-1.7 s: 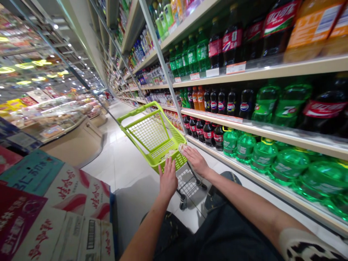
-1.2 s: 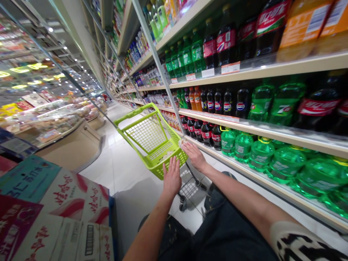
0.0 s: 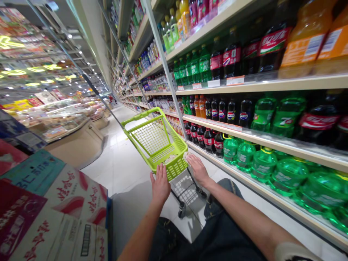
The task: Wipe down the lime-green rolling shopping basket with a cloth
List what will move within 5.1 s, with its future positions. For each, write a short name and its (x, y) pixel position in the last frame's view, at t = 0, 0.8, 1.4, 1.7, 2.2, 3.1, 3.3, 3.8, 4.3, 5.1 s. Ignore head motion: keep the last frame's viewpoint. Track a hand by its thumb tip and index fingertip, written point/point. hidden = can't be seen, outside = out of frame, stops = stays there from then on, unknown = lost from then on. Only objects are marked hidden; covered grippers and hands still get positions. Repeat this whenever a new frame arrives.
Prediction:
small white cloth: (186, 156) (170, 158) (182, 148) (171, 156) (179, 151) (176, 154) (170, 162) (170, 161) (178, 151) (175, 152)
right hand: (194, 164)/(186, 158) (176, 165)/(169, 162) (183, 159)/(176, 154) (176, 164)/(169, 160) (181, 162)/(175, 157) (179, 165)/(172, 160) (176, 168)/(169, 165) (178, 168)/(170, 164) (180, 162)/(173, 157) (178, 163)/(170, 158)

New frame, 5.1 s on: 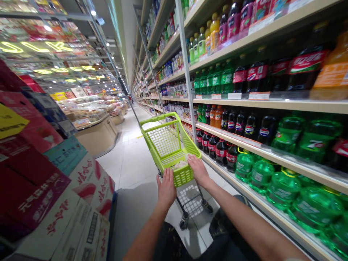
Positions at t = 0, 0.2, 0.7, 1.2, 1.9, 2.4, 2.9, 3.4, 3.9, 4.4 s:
lime-green rolling shopping basket: (171, 150) (171, 150) (171, 150) (171, 150) (169, 151) (164, 155) (161, 163) (161, 166) (164, 169) (164, 170)
small white cloth: (189, 157) (180, 164) (183, 165) (191, 155) (193, 158) (197, 161) (188, 159) (185, 157) (189, 157) (171, 160)
left hand: (171, 186)/(172, 171) (171, 186)/(172, 171) (169, 184)/(170, 170) (168, 185)/(169, 170) (177, 184)/(176, 172) (176, 177)/(177, 161) (161, 178)/(164, 162) (151, 179)/(155, 163) (148, 182)/(149, 164) (137, 183)/(137, 165)
right hand: (191, 169)/(183, 163) (188, 172)/(180, 168) (191, 171)/(183, 167) (192, 166)/(185, 161) (200, 168)/(190, 161) (201, 167)/(192, 163) (197, 167)/(187, 159) (194, 166)/(184, 159) (191, 166)/(182, 157) (176, 168)/(166, 160)

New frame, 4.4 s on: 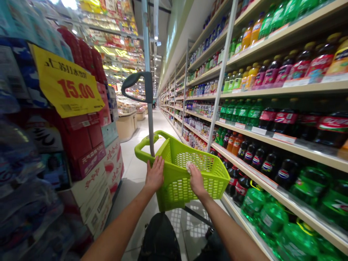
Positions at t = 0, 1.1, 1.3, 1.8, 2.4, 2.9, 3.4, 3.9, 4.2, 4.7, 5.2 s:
small white cloth: (189, 166) (170, 157) (192, 163) (191, 165) (218, 171) (223, 172) (215, 170) (228, 174) (228, 174) (221, 172) (202, 168)
left hand: (160, 173)/(163, 160) (161, 162)/(166, 155) (163, 165)/(167, 157) (175, 172)/(179, 163) (185, 179)/(189, 168) (190, 181)/(195, 169) (191, 182)/(195, 169) (192, 182)/(194, 169) (191, 184)/(194, 170) (186, 180)/(189, 167) (184, 180)/(187, 167)
right hand: (191, 175)/(185, 164) (176, 165)/(171, 158) (188, 167)/(184, 162) (199, 174)/(193, 166) (217, 179)/(212, 171) (223, 181)/(218, 173) (221, 183)/(215, 171) (228, 181)/(222, 173) (226, 181)/(221, 171) (223, 180)/(217, 170) (211, 179)/(203, 169)

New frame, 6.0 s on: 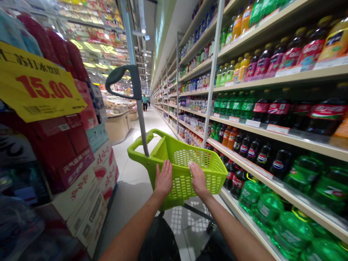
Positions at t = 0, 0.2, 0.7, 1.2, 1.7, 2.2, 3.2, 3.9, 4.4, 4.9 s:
small white cloth: (191, 165) (176, 162) (170, 161) (156, 158) (134, 135) (143, 151) (157, 168) (179, 170) (193, 168) (200, 178)
left hand: (169, 178)/(171, 163) (164, 175)/(166, 161) (146, 168)/(145, 153) (138, 169)/(142, 155) (138, 171)/(144, 155) (137, 170)/(143, 155) (150, 168)/(151, 155) (169, 187)/(174, 174) (183, 186)/(187, 173) (193, 188)/(198, 176)
right hand: (196, 175)/(189, 164) (185, 175)/(176, 164) (173, 171)/(166, 160) (162, 166)/(153, 159) (145, 143)/(133, 141) (149, 158)/(140, 155) (163, 182)/(156, 177) (188, 183)/(179, 176) (200, 185)/(192, 176) (206, 189)/(198, 182)

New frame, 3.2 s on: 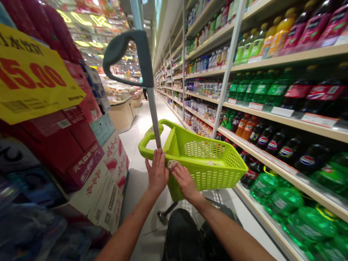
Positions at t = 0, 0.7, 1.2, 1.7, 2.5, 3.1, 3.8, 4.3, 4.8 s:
small white cloth: (172, 165) (196, 167) (211, 164) (217, 174) (226, 169) (239, 179) (244, 178) (246, 179) (226, 169)
left hand: (165, 167)/(165, 153) (185, 183)/(190, 170) (200, 183)/(204, 170) (211, 185)/(216, 173) (219, 186)/(225, 174) (233, 190)/(238, 179) (240, 190)/(244, 179) (233, 190)/(238, 179) (211, 186)/(216, 173)
right hand: (179, 181)/(171, 175) (206, 181)/(196, 173) (219, 182)/(210, 173) (224, 186)/(215, 178) (237, 185)/(227, 175) (247, 190)/(236, 180) (250, 189)/(241, 180) (254, 188)/(244, 178) (236, 187)/(226, 175)

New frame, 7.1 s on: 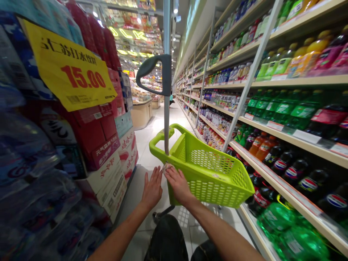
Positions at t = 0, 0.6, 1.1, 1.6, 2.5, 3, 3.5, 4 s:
small white cloth: (166, 168) (173, 156) (184, 160) (191, 163) (224, 174) (236, 176) (240, 175) (232, 172)
left hand: (159, 186)/(163, 170) (165, 174)/(168, 158) (177, 171)/(179, 159) (186, 173)/(187, 161) (206, 184)/(210, 172) (208, 187)/(212, 172) (210, 186)/(214, 173) (206, 184)/(209, 171)
right hand: (170, 177)/(163, 171) (183, 167)/(176, 158) (193, 172)/(186, 163) (198, 175)/(193, 165) (233, 189)/(227, 177) (242, 192)/(236, 179) (238, 186)/(232, 174) (235, 186)/(229, 173)

